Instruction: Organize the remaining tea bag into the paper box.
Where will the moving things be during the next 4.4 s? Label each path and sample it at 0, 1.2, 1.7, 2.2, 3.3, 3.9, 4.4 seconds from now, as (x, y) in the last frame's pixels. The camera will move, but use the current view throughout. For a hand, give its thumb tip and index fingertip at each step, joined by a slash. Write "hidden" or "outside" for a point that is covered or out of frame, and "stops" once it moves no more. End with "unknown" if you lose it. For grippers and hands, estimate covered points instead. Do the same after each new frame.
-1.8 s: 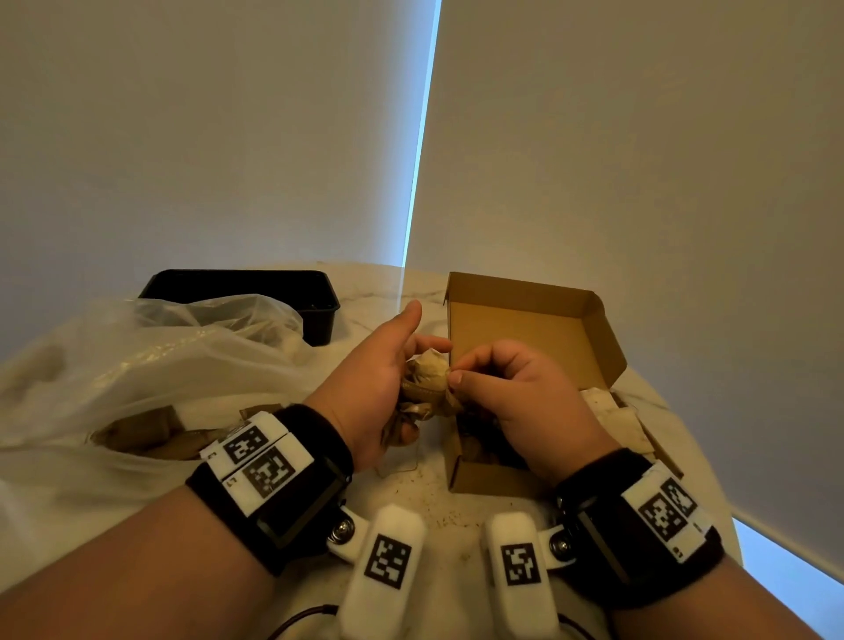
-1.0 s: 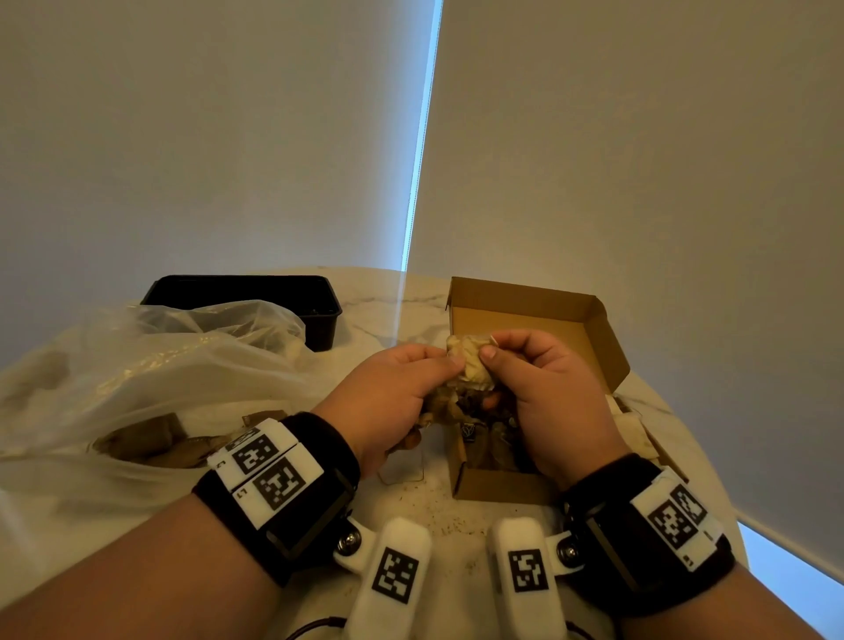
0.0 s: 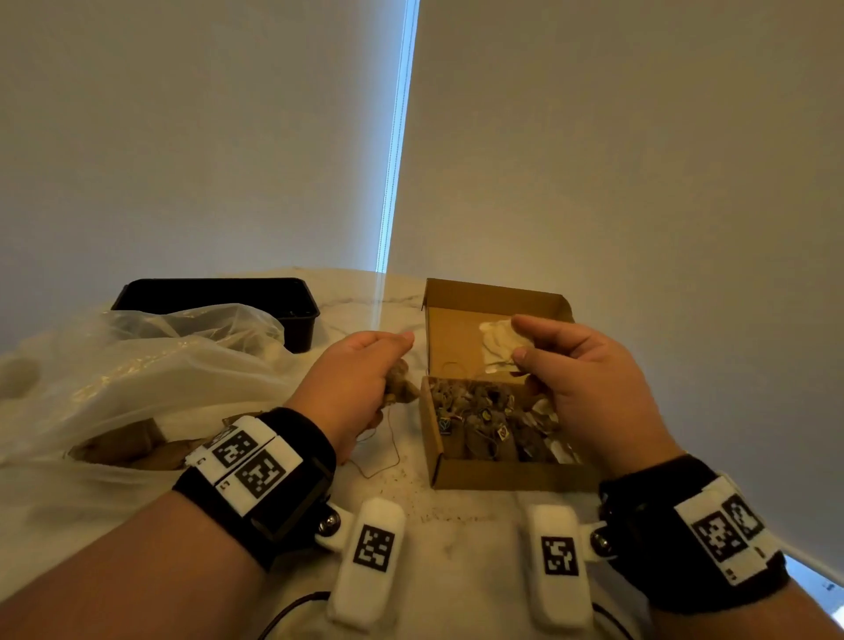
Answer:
white tea bag: (501, 346) (571, 412) (571, 412) (571, 412) (571, 412) hidden hidden
white tea bag: hidden (392, 364) (408, 364) (413, 366) (445, 362) (474, 342) (464, 348)
brown tea bag: (401, 387) (396, 387) (405, 386) (408, 390) (417, 408) (416, 422) (420, 427)
left hand: (408, 327)/(415, 343) (363, 304)/(418, 343) (382, 294)/(437, 338) (388, 298)/(442, 337) (417, 322)/(446, 360) (449, 375)/(452, 390) (454, 378)/(458, 392)
right hand: (522, 350)/(514, 317) (533, 349)/(532, 362) (426, 357)/(418, 360) (435, 365)/(432, 382) (466, 351)/(451, 363) (503, 336)/(486, 338) (487, 343)/(466, 347)

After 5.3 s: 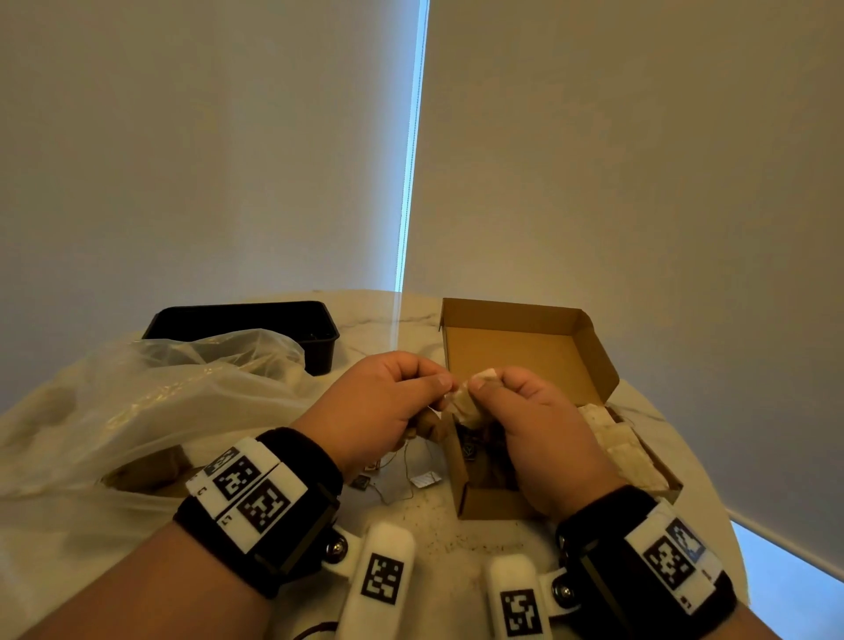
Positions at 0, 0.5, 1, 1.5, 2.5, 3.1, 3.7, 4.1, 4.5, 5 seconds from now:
white tea bag: (472, 400) (493, 412) (505, 377) (514, 369) (476, 388) (593, 411) (597, 425) stops
brown tea bag: (427, 424) (420, 417) (420, 449) (415, 471) (434, 421) hidden hidden (415, 398) (416, 391) (459, 369)
left hand: (447, 376)/(457, 389) (435, 368)/(442, 374) (449, 403)/(450, 413) (446, 436)/(455, 436) (455, 378)/(442, 373) (466, 443)/(447, 403) (465, 424)/(445, 400) (390, 318)/(425, 340) (381, 308)/(422, 335) (370, 311)/(392, 328)
right hand: (473, 374)/(458, 392) (475, 381)/(457, 392) (514, 358)/(494, 336) (523, 350)/(506, 333) (480, 380)/(473, 370) (599, 405)/(595, 389) (610, 371)/(608, 361) (460, 351)/(448, 343) (419, 408)/(414, 371) (468, 380)/(455, 383)

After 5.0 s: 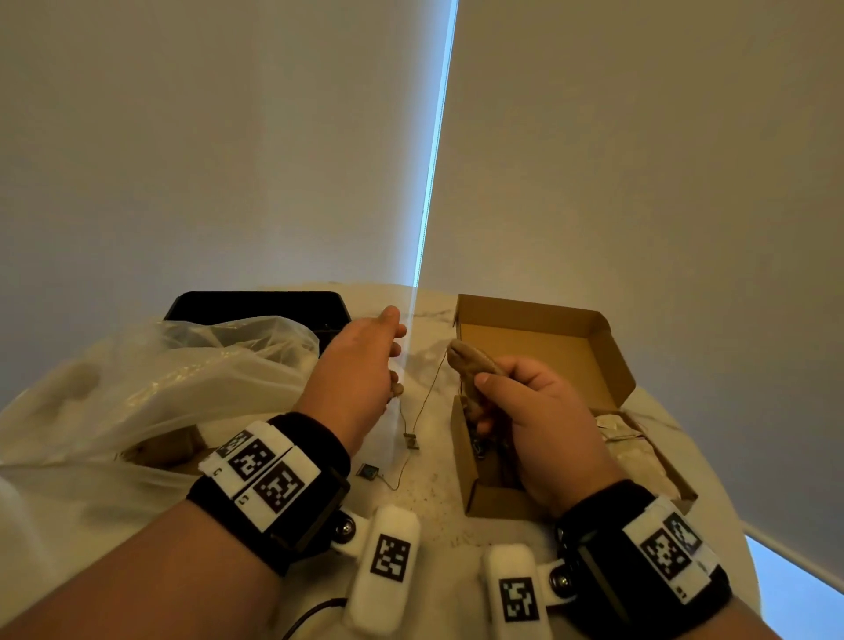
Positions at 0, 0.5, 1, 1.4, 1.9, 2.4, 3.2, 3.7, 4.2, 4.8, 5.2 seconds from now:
brown tea bag: (473, 366) (466, 372) (476, 379) (475, 413) (509, 369) (509, 381) (513, 369) (470, 391) (535, 361) (494, 448) (492, 471)
left hand: (387, 303)/(408, 321) (444, 347)/(455, 347) (457, 363)/(464, 352) (447, 362)/(458, 358) (451, 372)/(457, 375) (476, 390)/(482, 367) (468, 401)/(471, 401) (460, 371)/(455, 361) (465, 377)/(451, 365) (475, 445)/(462, 399) (479, 449)/(465, 402)
right hand: (482, 377)/(469, 379) (475, 383)/(461, 382) (461, 383)/(455, 364) (471, 396)/(454, 392) (524, 358)/(496, 330) (520, 367)/(495, 337) (520, 355)/(506, 326) (484, 378)/(470, 358) (551, 350)/(543, 336) (499, 438)/(498, 418) (488, 474)/(490, 462)

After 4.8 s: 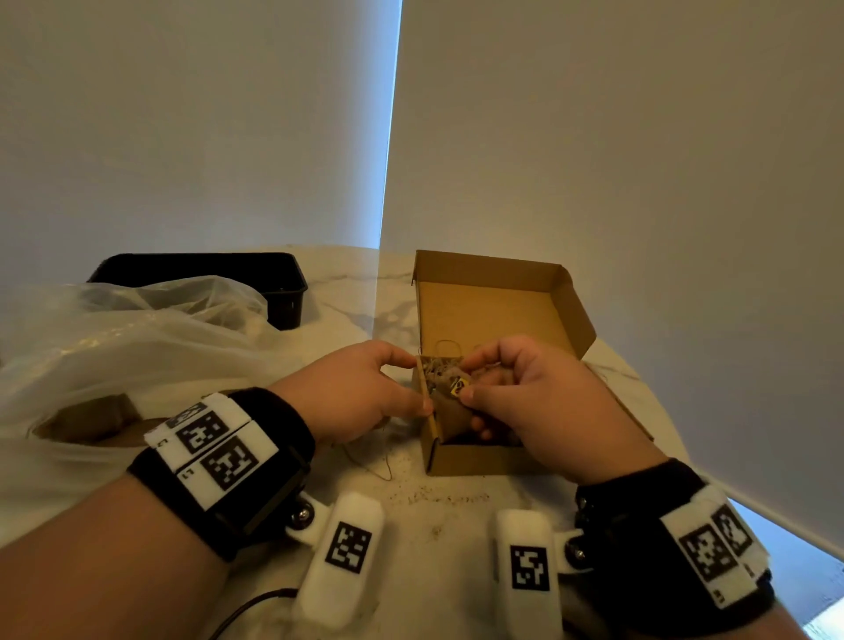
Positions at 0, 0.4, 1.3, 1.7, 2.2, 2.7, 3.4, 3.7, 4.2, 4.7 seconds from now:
brown tea bag: (452, 402) (452, 426) hidden hidden hidden hidden (452, 421) stops
brown tea bag: hidden hidden (398, 379) (426, 364) (465, 354) (457, 396) (501, 342) (503, 341) (486, 358) (528, 347)
left hand: (434, 401)/(422, 356) (438, 405)/(425, 360) (373, 263)/(420, 315) (423, 267)/(448, 304) (450, 350)/(461, 356) (436, 326)/(444, 328) (424, 359)/(434, 362) (412, 358)/(435, 359) (444, 374)/(449, 343) (457, 390)/(469, 385)
right hand: (458, 393)/(457, 373) (448, 430)/(449, 418) (407, 381)/(414, 403) (425, 375)/(428, 365) (474, 358)/(460, 343) (450, 366)/(429, 361) (515, 327)/(502, 295) (518, 328)/(504, 297) (495, 336)/(494, 309) (543, 335)/(525, 290)

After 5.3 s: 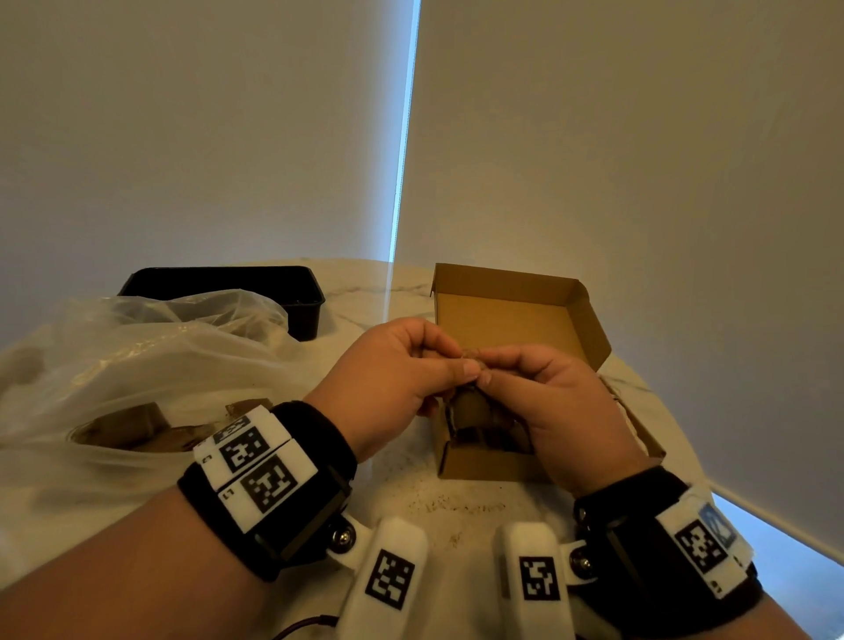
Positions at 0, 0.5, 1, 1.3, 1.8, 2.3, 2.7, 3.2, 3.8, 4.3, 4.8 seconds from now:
brown tea bag: (470, 397) (510, 397) (504, 415) (509, 427) hidden hidden hidden hidden hidden hidden hidden
translucent plastic bag: (140, 381) (140, 381) (140, 381) (140, 381) (156, 373) (156, 368) (190, 353) (167, 336) (182, 335) (177, 335) (184, 323)
bunch of brown tea bags: (135, 428) (135, 428) (135, 428) (135, 428) (135, 428) (135, 428) (135, 428) (240, 416) hidden hidden (243, 393)
left hand: (474, 366)/(464, 358) (456, 399)/(436, 369) (454, 407)/(436, 366) (401, 286)/(409, 274) (131, 421)/(97, 461) (99, 425)/(82, 301) (201, 426)/(207, 363) (252, 426)/(219, 427) (265, 431)/(273, 426) (262, 432)/(265, 434) (217, 410)/(261, 407)
right hand: (481, 372)/(469, 355) (509, 375)/(512, 359) (486, 435)/(487, 396) (486, 344)/(491, 339) (241, 400)/(244, 411) (256, 417)/(233, 310) (271, 416)/(254, 313) (275, 424)/(266, 321) (264, 427)/(279, 318) (273, 425)/(273, 322) (294, 411)/(298, 323)

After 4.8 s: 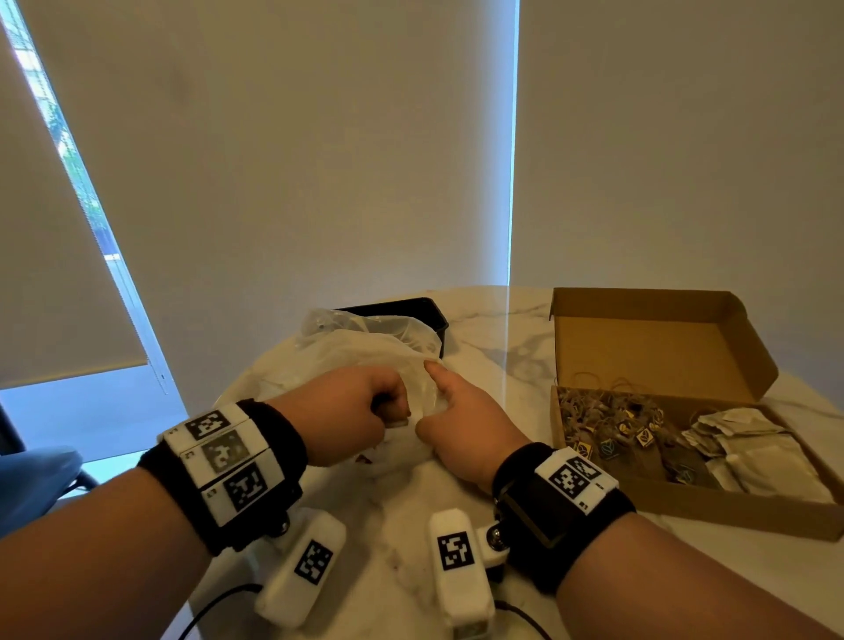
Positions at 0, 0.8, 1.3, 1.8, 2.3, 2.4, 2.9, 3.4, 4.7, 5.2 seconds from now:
translucent plastic bag: (350, 356) (334, 371) (322, 382) stops
bunch of brown tea bags: (390, 406) (401, 273) (486, 361) (477, 387) (476, 395) (474, 389) (493, 371) (467, 346) (493, 380) (509, 411)
brown tea bag: hidden (421, 257) (516, 344) (534, 367) (576, 336) (578, 330) (577, 340) (577, 395) (548, 382) (613, 374)
left hand: (371, 420)/(402, 419) (405, 283)/(433, 247) (502, 333)/(524, 337) (488, 345)/(500, 353) (489, 354)/(498, 347) (481, 355)/(491, 348) (539, 367)/(542, 345) (494, 331)/(502, 332) (528, 354)/(535, 351) (551, 385)/(548, 375)
right hand: (426, 423)/(425, 351) (473, 370)/(448, 346) (536, 341)/(533, 298) (536, 362)/(539, 358) (581, 332)/(577, 315) (581, 326)/(586, 311) (577, 327)/(578, 309) (550, 370)/(517, 363) (548, 361)/(541, 335) (611, 361)/(606, 333)

